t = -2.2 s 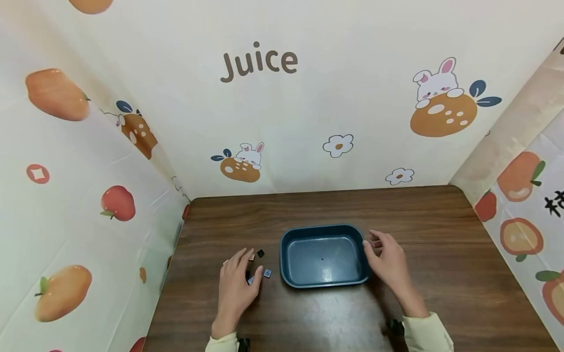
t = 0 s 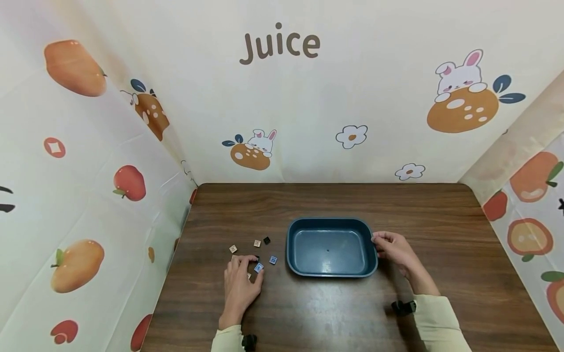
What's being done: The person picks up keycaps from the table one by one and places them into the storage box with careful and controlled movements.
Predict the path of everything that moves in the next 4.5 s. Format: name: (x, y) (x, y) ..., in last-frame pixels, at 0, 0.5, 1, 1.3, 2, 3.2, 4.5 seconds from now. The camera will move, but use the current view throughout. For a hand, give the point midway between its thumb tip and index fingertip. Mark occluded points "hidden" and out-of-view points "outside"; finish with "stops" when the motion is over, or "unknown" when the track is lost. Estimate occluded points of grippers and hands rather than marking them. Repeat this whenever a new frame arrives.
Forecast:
blue keycap: (258, 267) (259, 268) (259, 269) (259, 269) (258, 270) (262, 265) (281, 249)
left hand: (259, 268) (260, 271) (260, 272) (259, 273) (259, 273) (263, 268) (281, 253)

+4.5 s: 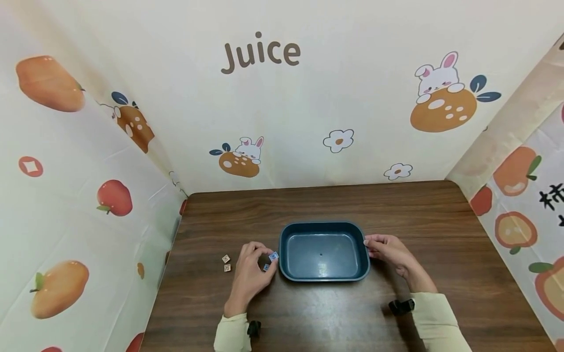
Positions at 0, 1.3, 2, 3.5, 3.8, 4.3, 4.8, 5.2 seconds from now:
blue keycap: (273, 256) (282, 248) (289, 246) (306, 252) (306, 252) (307, 259) stops
left hand: (274, 260) (283, 252) (290, 250) (309, 256) (308, 256) (307, 255) (302, 251) (298, 250)

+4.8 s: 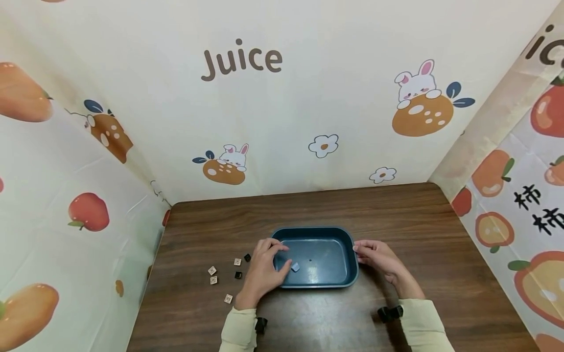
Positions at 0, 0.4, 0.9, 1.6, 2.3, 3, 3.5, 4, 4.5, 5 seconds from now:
left hand: (290, 259) (286, 257) (275, 259) (260, 264) (249, 274) (253, 277) stops

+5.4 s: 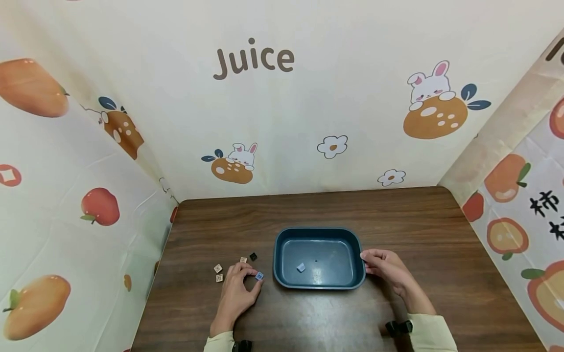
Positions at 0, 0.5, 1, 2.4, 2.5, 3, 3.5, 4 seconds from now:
blue keycap: (259, 276) (260, 276) (260, 276) (261, 272) (262, 271) (266, 269) (270, 266) (269, 262)
left hand: (260, 282) (259, 282) (259, 281) (262, 277) (262, 276) (267, 273) (270, 271) (269, 268)

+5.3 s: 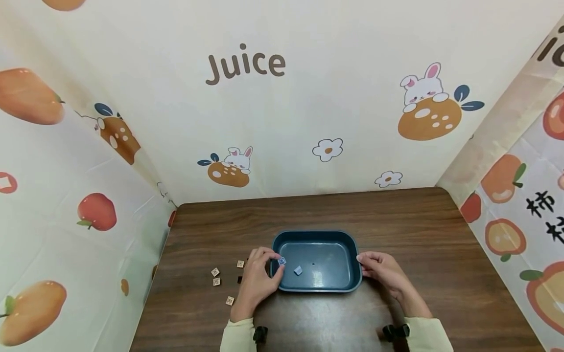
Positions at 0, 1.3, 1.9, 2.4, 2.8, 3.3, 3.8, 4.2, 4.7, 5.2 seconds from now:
blue keycap: (282, 261) (298, 263) (293, 256) stops
beige keycap: (216, 282) (216, 282) (216, 282) (216, 282) (216, 282) (216, 282) (216, 282) (216, 282) (208, 282) (201, 282)
left hand: (282, 266) (299, 269) (299, 267) (293, 265) (284, 267) (273, 266) (257, 272) (250, 278) (242, 280) (241, 282)

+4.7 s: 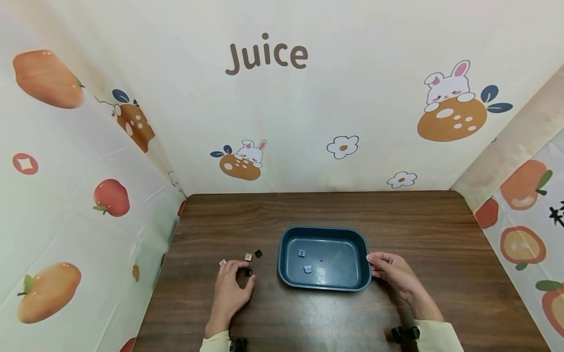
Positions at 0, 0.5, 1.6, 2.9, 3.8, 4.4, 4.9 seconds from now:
black keycap: (248, 272) (248, 272) (248, 273) (253, 271) (265, 261) (279, 258) (289, 258)
left hand: (250, 274) (249, 275) (247, 276) (253, 275) (266, 265) (281, 263) (290, 263)

